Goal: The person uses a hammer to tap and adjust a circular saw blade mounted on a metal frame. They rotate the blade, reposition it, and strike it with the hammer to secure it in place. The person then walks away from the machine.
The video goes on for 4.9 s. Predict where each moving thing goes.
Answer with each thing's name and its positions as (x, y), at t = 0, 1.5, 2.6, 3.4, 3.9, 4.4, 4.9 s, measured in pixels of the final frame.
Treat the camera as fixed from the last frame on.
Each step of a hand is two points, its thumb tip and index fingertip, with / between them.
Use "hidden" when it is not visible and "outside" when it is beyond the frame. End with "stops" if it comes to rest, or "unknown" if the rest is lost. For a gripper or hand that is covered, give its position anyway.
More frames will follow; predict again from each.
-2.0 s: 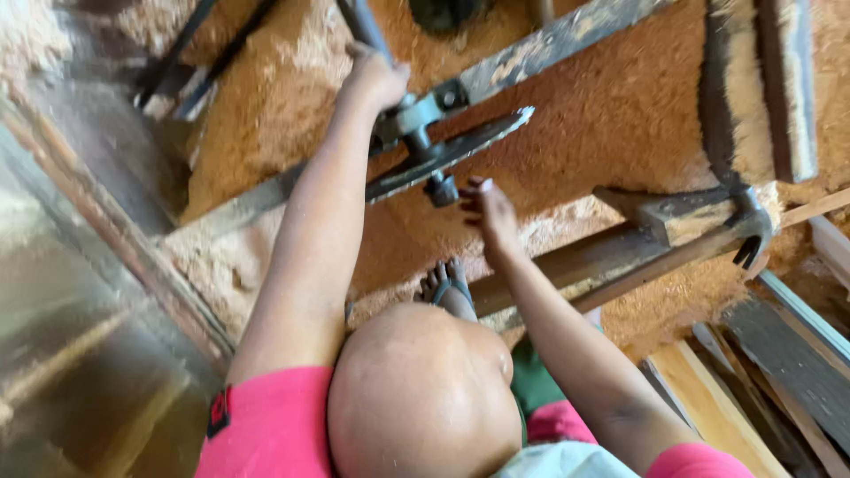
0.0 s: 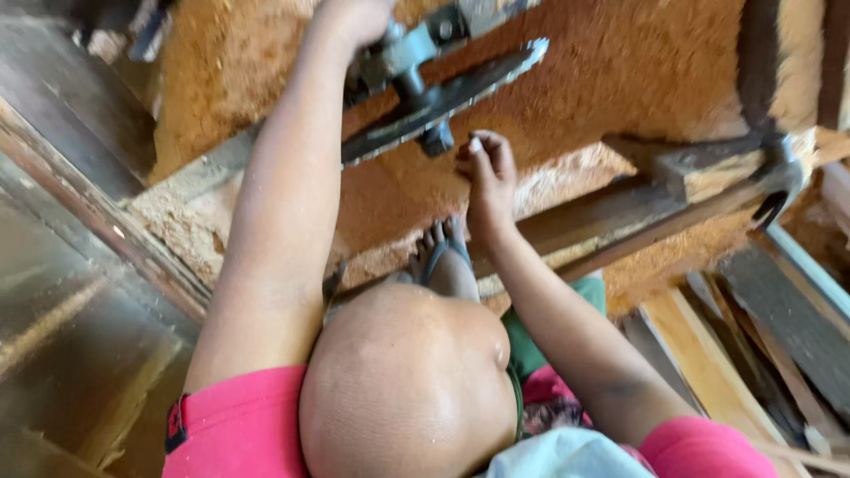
metal arbor nut: (436, 138) (432, 130) (437, 123) stops
right hand: (473, 131)/(464, 129) (446, 127)/(438, 123) (448, 142)/(469, 115) (415, 188)/(420, 150) (426, 135)/(455, 127) (436, 116)/(423, 122) (440, 114)/(418, 113)

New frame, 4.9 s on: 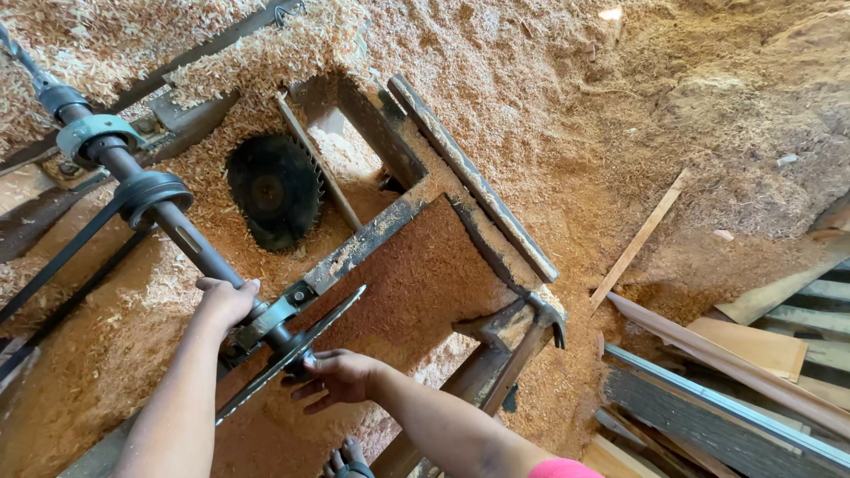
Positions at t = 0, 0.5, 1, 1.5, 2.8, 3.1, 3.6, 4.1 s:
left hand: (255, 281)/(190, 285) (256, 281)/(189, 281) (260, 276)/(194, 281) (257, 282)/(193, 285) (262, 291)/(207, 289) (262, 284)/(199, 283) (251, 294)/(179, 297) (239, 260)/(208, 277)
right hand: (308, 359)/(291, 364) (285, 381)/(295, 361) (295, 372)/(311, 345) (299, 378)/(326, 359) (284, 384)/(291, 347) (290, 375)/(281, 370) (279, 371)/(312, 357) (481, 374)/(536, 363)

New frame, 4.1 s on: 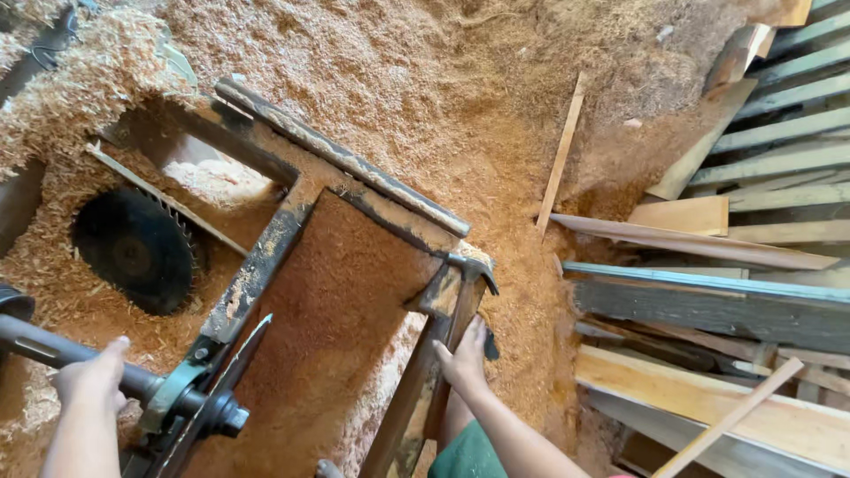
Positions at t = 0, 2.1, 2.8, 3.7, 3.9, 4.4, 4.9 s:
claw hammer: (461, 323) (323, 404) (362, 214) (492, 277) (516, 289) (569, 315) (602, 329)
left hand: (128, 331)/(104, 362) (96, 346)/(93, 350) outside outside outside outside outside
right hand: (430, 343)/(477, 313) (351, 436)/(348, 394) (334, 202)/(326, 166) (552, 318)/(549, 298) (553, 315)/(555, 303) (596, 338)/(606, 334) (615, 349)/(623, 355)

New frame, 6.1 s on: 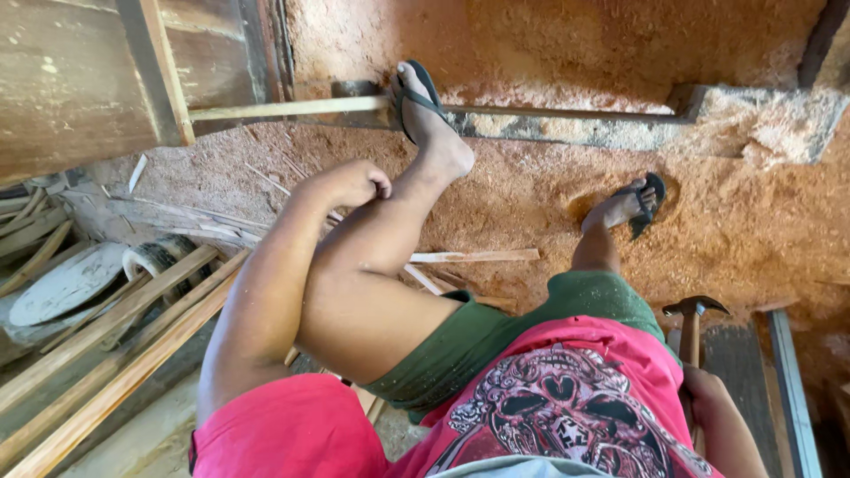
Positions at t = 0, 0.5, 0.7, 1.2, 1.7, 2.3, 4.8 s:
claw hammer: (691, 348) (687, 349) (684, 331) (690, 343) (696, 353) (699, 337) (587, 150)
left hand: (378, 196)/(388, 202) (373, 194)/(389, 203) (379, 189)/(400, 194) (385, 189)/(404, 194) (394, 203)/(399, 191) (399, 208)/(403, 199) (619, 152)/(602, 137)
right hand: (667, 352)/(657, 362) (666, 354)/(659, 366) (664, 339)/(665, 348) (668, 347)/(667, 357) (674, 358)/(671, 368) (679, 344)/(684, 359) unknown

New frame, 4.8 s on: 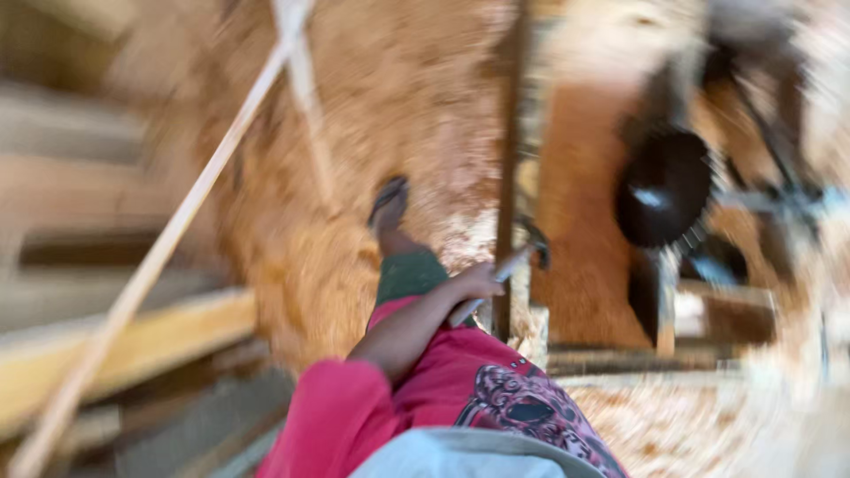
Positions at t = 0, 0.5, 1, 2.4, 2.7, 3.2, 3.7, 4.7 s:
claw hammer: (502, 272) (343, 252) (327, 278) (605, 361) (675, 369) (797, 397) outside outside
dark wooden saw tabletop: hidden (714, 307) (639, 265) (666, 255) stops
left hand: (508, 295)/(509, 279) (357, 227)/(358, 234) (320, 261)/(320, 266) (588, 355)/(574, 346) (656, 360)/(637, 352) (754, 393)/(743, 385) outside/(821, 313) (709, 436)/(710, 423)

